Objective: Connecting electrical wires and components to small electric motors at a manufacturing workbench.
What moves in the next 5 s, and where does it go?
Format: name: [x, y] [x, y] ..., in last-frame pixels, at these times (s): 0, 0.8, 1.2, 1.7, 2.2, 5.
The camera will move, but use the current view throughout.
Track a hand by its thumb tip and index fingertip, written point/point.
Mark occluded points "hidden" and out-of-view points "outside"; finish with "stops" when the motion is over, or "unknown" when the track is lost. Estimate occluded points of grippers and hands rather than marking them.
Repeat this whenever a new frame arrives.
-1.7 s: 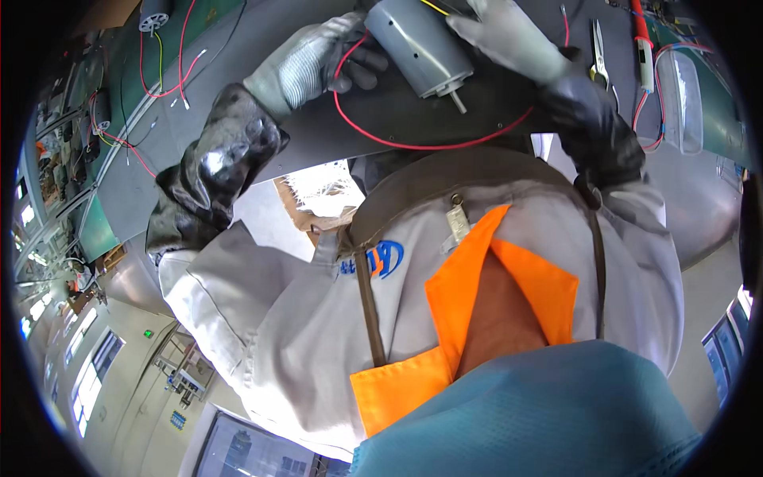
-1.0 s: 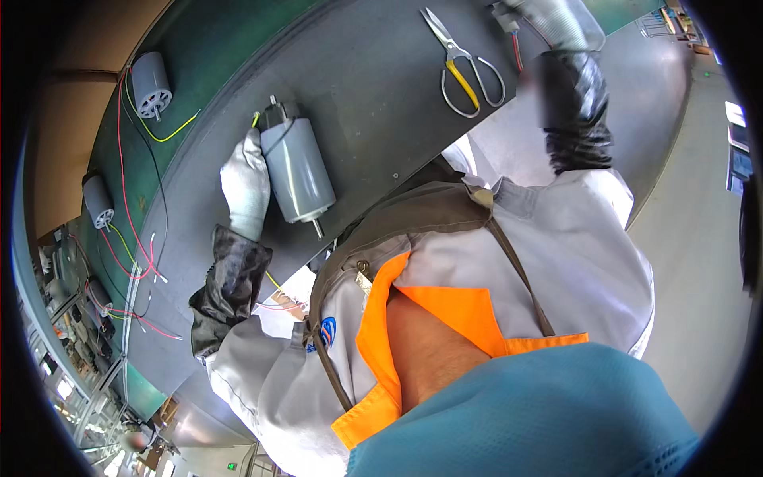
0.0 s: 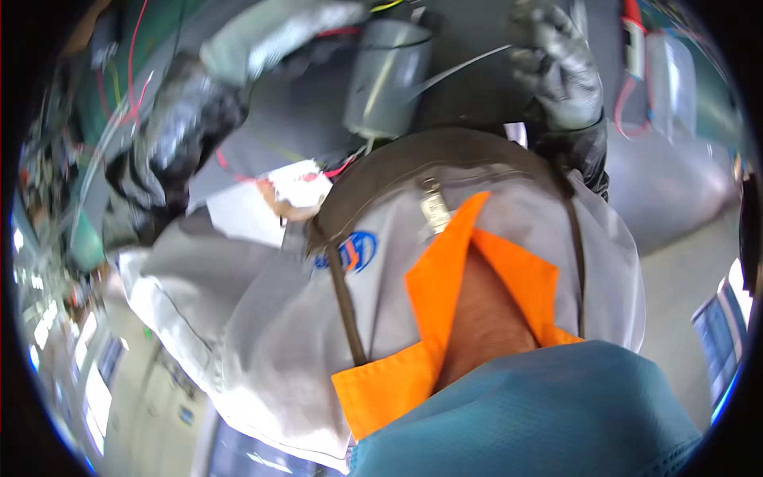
gray electric motor with wires: [387, 74] [332, 107] [344, 106] [363, 107] [390, 98] hidden
white cable tie: [463, 66] [355, 39] [360, 23] [384, 31] [405, 11] hidden
left hand: [326, 27]/[321, 42] [321, 50]/[323, 39] [348, 43]/[351, 30] [361, 43]/[358, 16] [396, 46]/[384, 36] outside
right hand: [515, 16]/outside [358, 16]/outside [371, 15]/outside [422, 23]/[417, 25] outside outside

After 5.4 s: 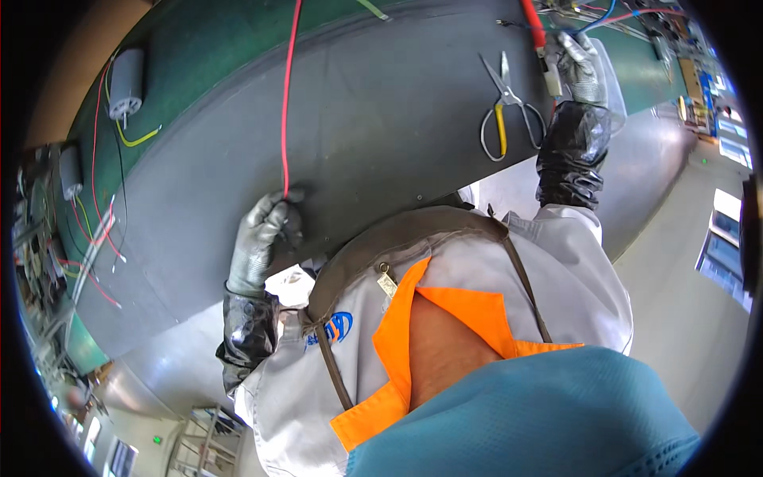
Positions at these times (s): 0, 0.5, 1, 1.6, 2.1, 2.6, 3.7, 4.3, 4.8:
gray electric motor with wires: hidden hidden hidden hidden outside outside outside [390, 94] [373, 124]
red and white test probe: [540, 43] [540, 43] [540, 43] [542, 39] outside [540, 38] hidden [552, 48] [552, 48]
blue test lead with clip: [584, 30] [529, 157] [508, 168] [520, 117] [532, 122] [558, 115] [529, 29] stops
left hand: [282, 202]/[295, 193] [366, 95]/[385, 87] [400, 70]/[419, 72] [384, 84]/[398, 84] [403, 81]/[419, 78] [393, 89]/[409, 85] [417, 42]/[411, 16] [346, 98]/[359, 93] [317, 154]/[322, 136]
right hand: [557, 36]/[549, 27] [447, 121]/[433, 91] [444, 109]/[435, 71] [538, 55]/[545, 42] outside [539, 65]/[542, 43] outside [426, 138]/[407, 79] [415, 166]/[393, 115]

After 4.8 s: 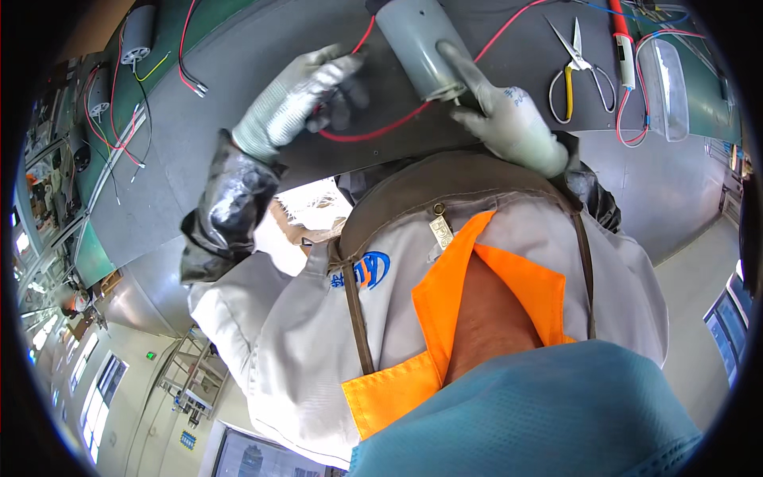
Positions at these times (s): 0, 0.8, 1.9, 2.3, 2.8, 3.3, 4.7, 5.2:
gray electric motor with wires: [420, 45] [396, 57] [436, 71] [442, 64] [436, 65] [427, 75] [453, 64] [463, 75]
white cable tie: hidden hidden hidden [658, 81] [459, 62] [425, 43] [456, 9] [464, 22]
left hand: [354, 70]/[364, 57] [368, 12]/[348, 43] [414, 24]/[389, 35] [402, 24]/[380, 48] [395, 26]/[396, 42] [396, 21]/[391, 49] [440, 21]/[439, 16] [452, 20]/[453, 6]
right hand: [461, 107]/[445, 47] [314, 231]/[302, 222] [652, 51]/[652, 48] [689, 67]/[683, 58] [487, 45]/[470, 32] [442, 50]/[433, 31] [496, 6]/outside [481, 16]/[463, 4]

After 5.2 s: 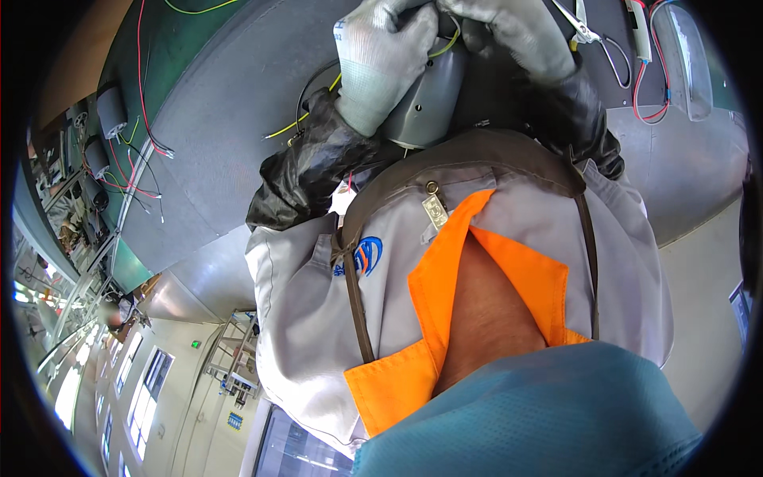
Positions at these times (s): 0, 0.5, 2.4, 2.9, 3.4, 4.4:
gray electric motor with wires: [429, 89] [441, 81] [457, 76] [462, 74] hidden hidden
yellow-handled scissors: [587, 36] [587, 36] [551, 54] [596, 26] stops
blue test lead with clip: outside outside outside outside outside [643, 120]
white cable tie: [439, 7] [452, 12] [489, 10] hidden hidden hidden
left hand: [419, 12]/outside [419, 22]/[402, 0] outside [438, 125]/[417, 35] outside outside
right hand: [449, 3]/outside outside [552, 81]/[543, 25] [524, 73]/[517, 63] outside [572, 39]/outside

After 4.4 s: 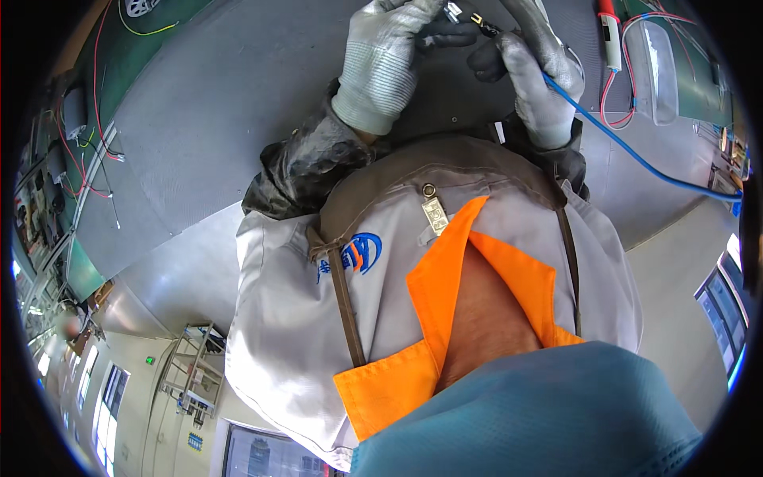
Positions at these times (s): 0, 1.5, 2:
red and white test probe: [608, 21] outside outside
blue test lead with clip: [590, 117] [571, 73] [572, 60]
left hand: outside [432, 11]/[444, 6] [422, 1]/outside
right hand: [518, 42]/outside outside outside

